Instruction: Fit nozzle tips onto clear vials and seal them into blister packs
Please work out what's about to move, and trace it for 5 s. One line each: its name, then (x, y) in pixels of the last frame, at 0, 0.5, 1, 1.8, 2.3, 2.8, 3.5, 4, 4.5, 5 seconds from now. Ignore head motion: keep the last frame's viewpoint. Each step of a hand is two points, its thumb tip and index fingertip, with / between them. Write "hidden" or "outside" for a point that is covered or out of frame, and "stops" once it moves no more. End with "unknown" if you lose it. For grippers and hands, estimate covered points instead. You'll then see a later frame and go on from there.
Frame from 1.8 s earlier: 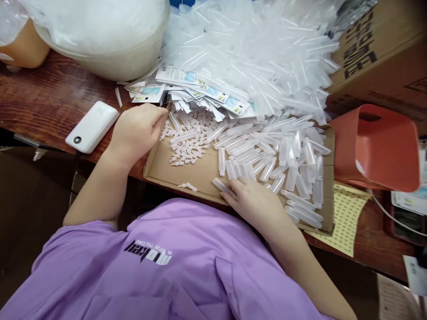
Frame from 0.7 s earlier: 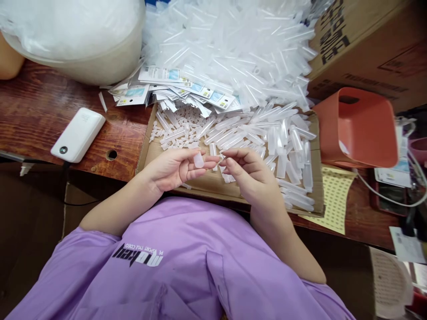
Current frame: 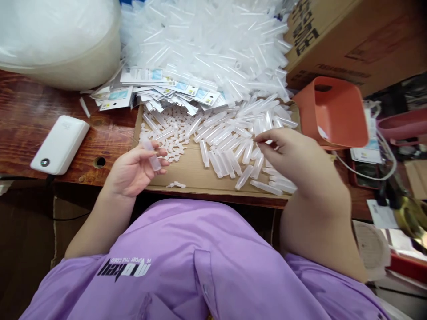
clear plastic vial: (151, 155) (165, 155) (161, 154) (157, 154) (139, 158) (166, 170) (169, 171) (148, 161) (163, 175) (178, 184)
clear plastic vial: hidden hidden (281, 152) (166, 154) (146, 157) (174, 170) (175, 168) (155, 161) (168, 179) (184, 184)
small white nozzle tip: (181, 185) (181, 185) (181, 185) (181, 185) (181, 175) (181, 161) (182, 166) (180, 166) (177, 166) (163, 165)
small white nozzle tip: hidden hidden hidden hidden hidden hidden hidden hidden (176, 156) (181, 175)
left hand: (154, 155)/(157, 147) (167, 155)/(171, 147) (162, 153)/(170, 147) (173, 153)/(173, 147) (153, 152)/(157, 147) (181, 176)/(182, 178) (185, 176)/(182, 177) (164, 160)/(164, 161) (179, 175)/(178, 184) (190, 189)/(186, 190)
right hand: (258, 144)/(249, 143) (255, 176)/(245, 177) (279, 154)/(278, 142) (172, 161)/(168, 124) (176, 181)/(177, 184) (189, 158)/(179, 163) (189, 161)/(184, 168) (187, 184)/(188, 186) (180, 156)/(186, 147) (180, 176)/(186, 172)

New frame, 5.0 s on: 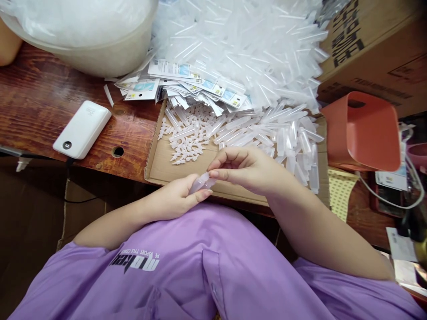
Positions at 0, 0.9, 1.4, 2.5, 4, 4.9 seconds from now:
clear plastic vial: (198, 183) (147, 171) (169, 169) (197, 173) (178, 158) (183, 171)
clear plastic vial: (207, 184) (156, 176) (177, 173) hidden (188, 159) (193, 178)
small white nozzle tip: (187, 162) (162, 157) (184, 159) hidden (193, 144) (205, 159)
small white nozzle tip: (207, 175) (152, 154) (176, 152) hidden hidden hidden
clear vial cap: hidden hidden (182, 141) hidden (182, 143) (190, 156)
left hand: (212, 191)/(205, 191) (165, 170)/(168, 168) (186, 175)/(190, 173) (217, 181)/(204, 186) (201, 158)/(194, 159) (203, 166)/(210, 174)
right hand: (208, 176)/(213, 173) (174, 146)/(172, 144) (183, 147)/(178, 143) (199, 165)/(205, 171) (202, 122)/(201, 126) (216, 157)/(209, 153)

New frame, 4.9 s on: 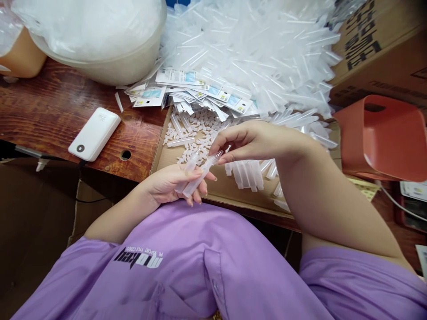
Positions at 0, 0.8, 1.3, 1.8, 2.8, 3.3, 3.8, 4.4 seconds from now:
clear plastic vial: (186, 175) (210, 174) (212, 175) (215, 172) (233, 174) (242, 174) (298, 168) (271, 163)
clear plastic vial: (195, 182) (222, 181) (223, 180) (227, 178) (243, 171) (255, 172) (320, 163) (284, 167)
clear vial cap: (193, 161) (219, 163) (222, 166) (226, 164) hidden hidden hidden hidden
clear vial cap: (215, 158) (234, 172) (234, 176) (238, 172) hidden hidden hidden hidden
clear pouch with printed card: (149, 96) (149, 96) (149, 96) (149, 96) (149, 96) (153, 99) (178, 116) (222, 146)
left hand: (206, 171)/(213, 179) (236, 180)/(223, 193) (235, 186)/(221, 196) (237, 184)/(223, 195) (262, 192)/(255, 186) (146, 105)/(150, 99) unknown
right hand: (219, 163)/(212, 158) (233, 169)/(232, 178) (233, 182)/(222, 179) (235, 178)/(227, 174) (214, 187)/(206, 172) (224, 181)/(217, 186) (276, 169)/(260, 172) (271, 160)/(247, 168)

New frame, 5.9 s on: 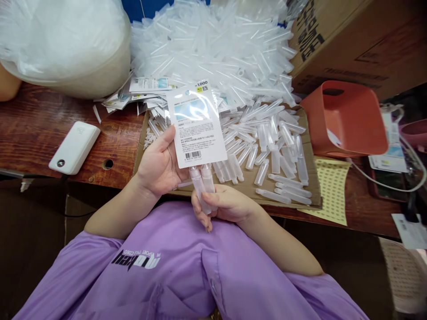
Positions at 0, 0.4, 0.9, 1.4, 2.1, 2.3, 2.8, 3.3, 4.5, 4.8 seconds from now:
clear pouch with printed card: (196, 129) (201, 132) (192, 141) (192, 143) (201, 147) (202, 147) (198, 146) (197, 145) (195, 149) (195, 149)
white adhesive liner strip: hidden hidden (189, 189) (199, 192) (194, 200) hidden hidden hidden hidden hidden
left hand: (175, 126)/(203, 128) (196, 148)/(210, 147) (189, 148)/(198, 146) (196, 152)/(204, 143) (202, 165)/(211, 160) (203, 168)/(213, 164) (204, 151)/(207, 141) (205, 152)/(208, 141) (203, 158)/(203, 138) (205, 160)/(206, 141)
right hand: (202, 193)/(198, 210) (199, 182)/(192, 178) (212, 200)/(216, 157) (193, 204)/(197, 152) (202, 180)/(212, 138) (210, 173)/(214, 141) (218, 175)/(218, 147) (215, 172)/(218, 150) (216, 169)/(219, 147) (217, 170)/(220, 146)

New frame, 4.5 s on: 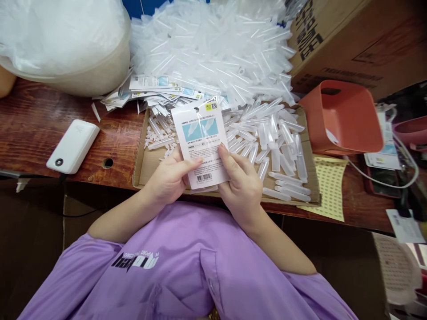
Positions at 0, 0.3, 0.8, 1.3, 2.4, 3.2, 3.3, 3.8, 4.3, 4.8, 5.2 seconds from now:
clear pouch with printed card: (202, 146) (202, 145) (191, 138) (193, 142) (222, 154) (208, 159) (207, 157) (204, 158) (200, 160) (205, 154) (196, 155)
white adhesive liner strip: hidden hidden (200, 193) (200, 198) (205, 207) (197, 213) (200, 212) (205, 206) (202, 218) (213, 205) (196, 210)
left hand: (208, 155)/(207, 136) (210, 158)/(210, 139) (195, 146)/(194, 130) (198, 150)/(201, 136) (190, 144)/(192, 129) (215, 161)/(205, 138) (213, 161)/(202, 139) (209, 160)/(203, 136) (206, 155)/(196, 137) (198, 143)/(196, 132) (198, 149)/(204, 142)
right hand: (219, 168)/(224, 144) (220, 168)/(226, 143) (211, 176)/(210, 149) (206, 178)/(198, 160) (230, 153)/(210, 147) (217, 172)/(208, 147) (211, 183)/(221, 141) (212, 180)/(225, 140) (214, 181)/(220, 141) (212, 181)/(213, 150) (210, 190)/(229, 140)

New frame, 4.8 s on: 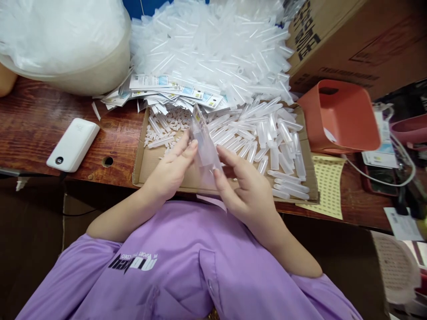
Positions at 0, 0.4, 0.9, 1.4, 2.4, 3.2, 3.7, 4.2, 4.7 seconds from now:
clear pouch with printed card: (205, 151) (196, 152) (196, 148) (203, 146) (233, 191) (226, 180) (244, 165) (250, 152) (237, 172)
white adhesive liner strip: (212, 201) (196, 206) (194, 201) (199, 203) (222, 244) (215, 227) (226, 202) (271, 230) (374, 144)
left hand: (197, 140)/(196, 130) (197, 145)/(203, 139) (203, 146)/(201, 139) (200, 166)/(205, 152) (226, 229)/(230, 214) (222, 214)/(225, 202) (245, 210)/(250, 198) (230, 186)/(232, 173) (228, 201)/(228, 196)
right hand: (212, 177)/(212, 147) (210, 186)/(228, 137) (200, 187)/(209, 148) (209, 188)/(220, 150) (230, 223)/(253, 206) (224, 228)/(220, 228) (227, 210)/(223, 209) (286, 241)/(291, 247) (377, 125)/(386, 123)

